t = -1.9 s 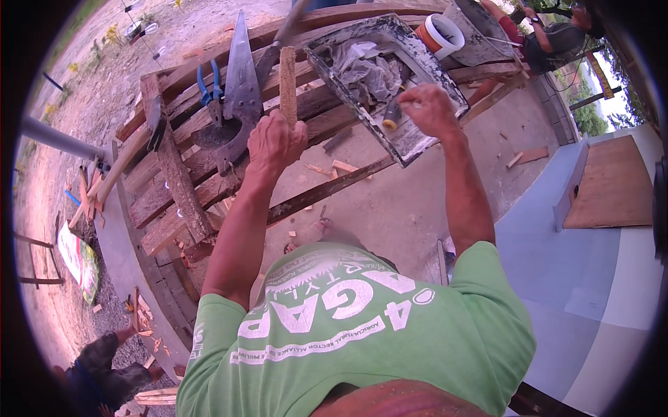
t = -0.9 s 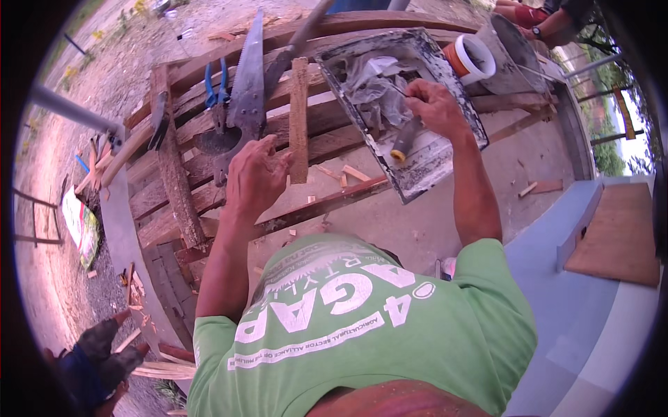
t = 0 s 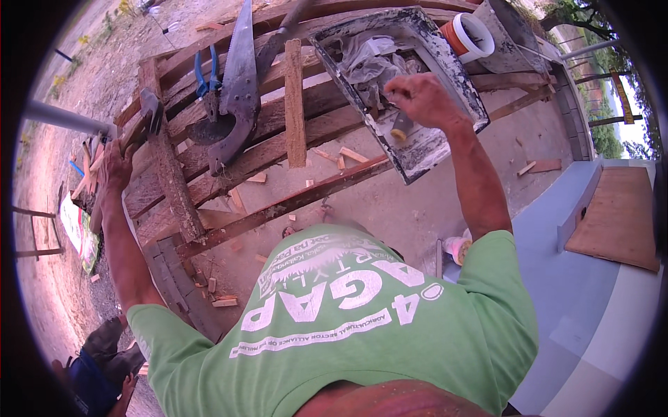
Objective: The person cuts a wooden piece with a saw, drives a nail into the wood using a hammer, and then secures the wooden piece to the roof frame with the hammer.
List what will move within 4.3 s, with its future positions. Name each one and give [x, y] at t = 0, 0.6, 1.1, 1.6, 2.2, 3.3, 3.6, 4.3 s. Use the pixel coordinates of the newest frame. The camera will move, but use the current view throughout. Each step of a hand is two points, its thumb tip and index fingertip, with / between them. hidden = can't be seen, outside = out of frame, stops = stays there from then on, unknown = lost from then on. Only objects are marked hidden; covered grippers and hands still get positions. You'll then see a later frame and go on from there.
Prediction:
claw hammer with wooden handle: [125, 146] [173, 252] [190, 234] [245, 165] [225, 167] [198, 133] [222, 144] [221, 132]
short light wooden piece: [294, 104] [283, 113] [284, 77] [273, 79] stops
small metal nail: [387, 94] hidden hidden [342, 112] [321, 100] [312, 105] [312, 107] [305, 100]
left hand: [132, 146]/[123, 140] [194, 239]/[199, 246] [221, 213]/[218, 212] [276, 151]/[262, 148] [254, 161]/[244, 155] [239, 127]/[225, 127] [247, 142]/[237, 140] [248, 135]/[237, 132]
right hand: [397, 95]/[392, 88] [292, 150]/[316, 137] [300, 109]/[320, 96] [330, 110]/[329, 109] [314, 95]/[314, 94] [310, 108]/[312, 105] [310, 110]/[311, 110] [306, 106]/[309, 104]

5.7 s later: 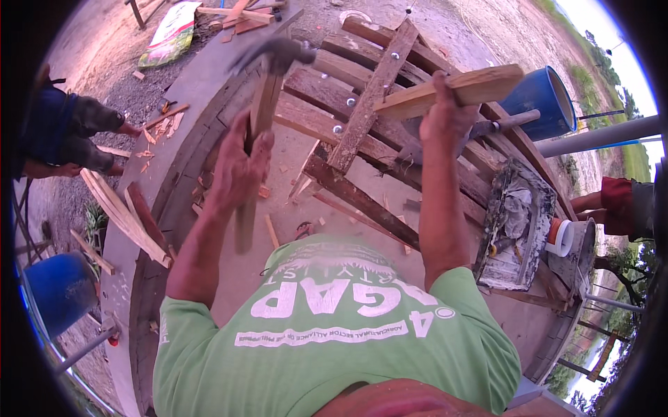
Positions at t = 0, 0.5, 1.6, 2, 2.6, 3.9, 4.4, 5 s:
claw hammer with wooden handle: [259, 130] [298, 127] [323, 129] [270, 157] [263, 205] [309, 132] [322, 133] [309, 135]
short light wooden piece: [449, 92] [433, 136] [434, 136] [494, 119] [428, 111] [428, 140] stops
small metal nail: hidden hidden hidden hidden hidden [497, 234] [465, 191] [392, 114]
left hand: [274, 137]/[266, 115] [305, 140]/[303, 110] [330, 142]/[321, 124] [278, 174]/[268, 157] [269, 221]/[261, 210] [310, 147]/[312, 133] [323, 149]/[315, 138] [317, 148]/[306, 142]
right hand: [438, 74]/[463, 79] [419, 123]/[430, 120] [415, 121]/[421, 119] [496, 92]/[509, 97] [420, 123]/[394, 103] [506, 240]/[502, 233] [529, 222]/[527, 222] [391, 113]/[392, 109]

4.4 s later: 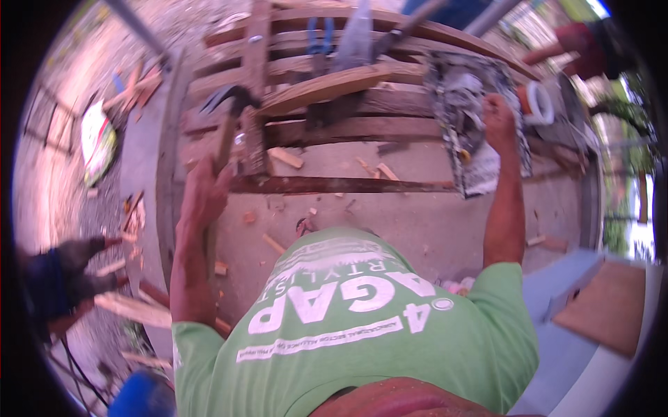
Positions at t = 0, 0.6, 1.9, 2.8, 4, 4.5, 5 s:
claw hammer with wooden handle: [220, 156] [214, 165] [198, 148] [206, 125] [164, 124] [165, 112] [193, 145]
small metal nail: [389, 112] [263, 96] [271, 98] [266, 102] hidden hidden hidden
left hand: [228, 168]/[220, 164] [225, 171]/[218, 170] [205, 164]/[197, 148] [209, 141]/[202, 127] [178, 137]/[166, 134] [191, 133]/[182, 129] [199, 147]/[189, 147]
right hand: [481, 101]/[479, 101] [261, 96]/[261, 92] [267, 98]/[270, 96] [264, 105]/[266, 103] [310, 97]/[310, 95] [301, 101]/[304, 95] [300, 98]/[299, 99]

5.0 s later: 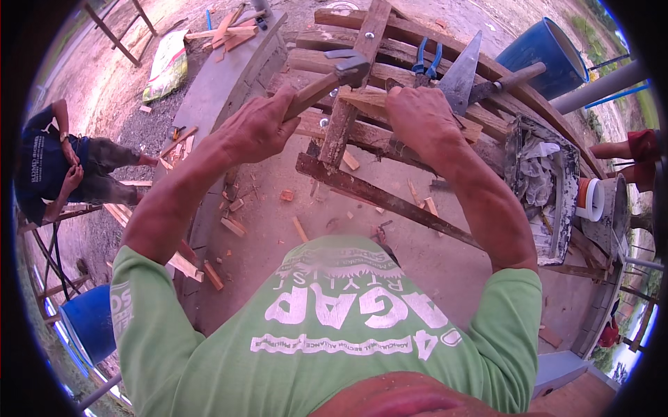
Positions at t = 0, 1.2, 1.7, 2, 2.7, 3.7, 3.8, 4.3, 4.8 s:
claw hammer with wooden handle: [292, 106] [268, 265] [256, 272] [249, 253] [166, 147] [115, 8] [115, 8] [120, 51] [129, 9]
short light wooden piece: [409, 113] [370, 18] [260, 64] [241, 63] [277, 61] outside outside outside outside
left hand: [298, 111]/[287, 106] [280, 268]/[274, 265] [268, 275]/[265, 274] [259, 259]/[258, 258] [170, 153]/[169, 152] [119, 5]/[124, 5] [120, 6]/[122, 7] [121, 48]/[122, 53] [131, 6]/[132, 11]
right hand: [405, 112]/[402, 111] [384, 36]/[390, 13] [271, 69]/[267, 50] [255, 62]/[255, 54] [282, 67]/[291, 63] outside outside outside outside

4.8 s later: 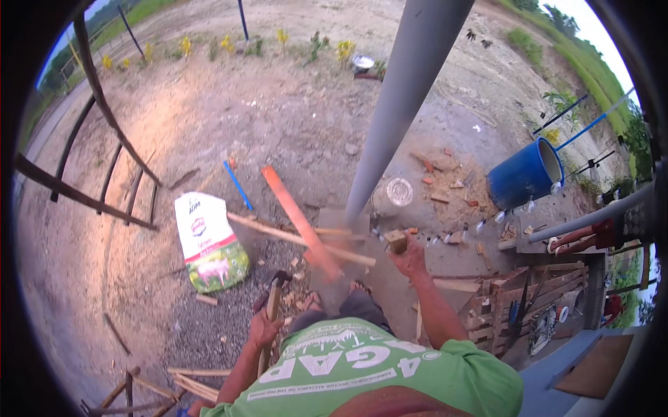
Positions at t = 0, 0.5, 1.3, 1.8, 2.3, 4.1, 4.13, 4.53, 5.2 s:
claw hammer with wooden handle: [270, 316] [322, 211] outside hidden hidden hidden hidden hidden hidden
short light wooden piece: [397, 242] [398, 206] outside hidden hidden hidden hidden hidden hidden
left hand: [284, 320]/[274, 315] [349, 239]/[341, 204] outside unknown
right hand: [390, 252]/[400, 234] [376, 217]/[400, 194] outside unknown

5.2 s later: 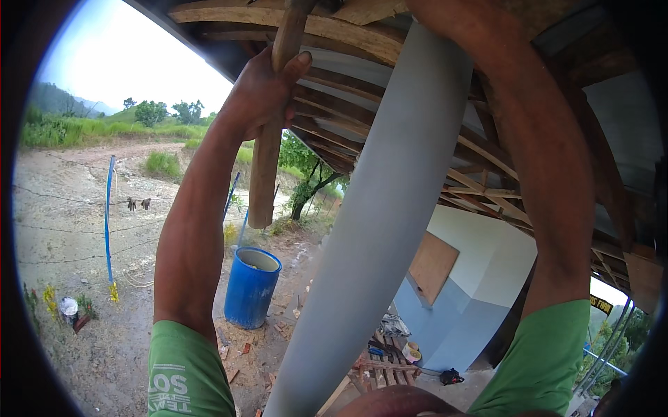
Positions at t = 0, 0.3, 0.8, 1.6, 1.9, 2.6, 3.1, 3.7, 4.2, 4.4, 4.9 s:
claw hammer with wooden handle: [278, 89] [283, 89] [288, 77] [280, 80] [260, 82] [231, 79] [233, 63] [227, 87] [292, 56] [308, 54] [310, 54]
short light wooden piece: [378, 8] [384, 10] outside outside [391, 1] [377, 5] [400, 8] [377, 11] outside outside outside
left hand: [319, 54]/[301, 67] [320, 55]/[303, 68] [322, 55]/[308, 65] [313, 58]/[300, 65] [285, 40]/[280, 52] [290, 25]/[268, 21] outside outside [359, 10]/[328, 22] [364, 14]/[335, 28] [372, 16]/[343, 23]

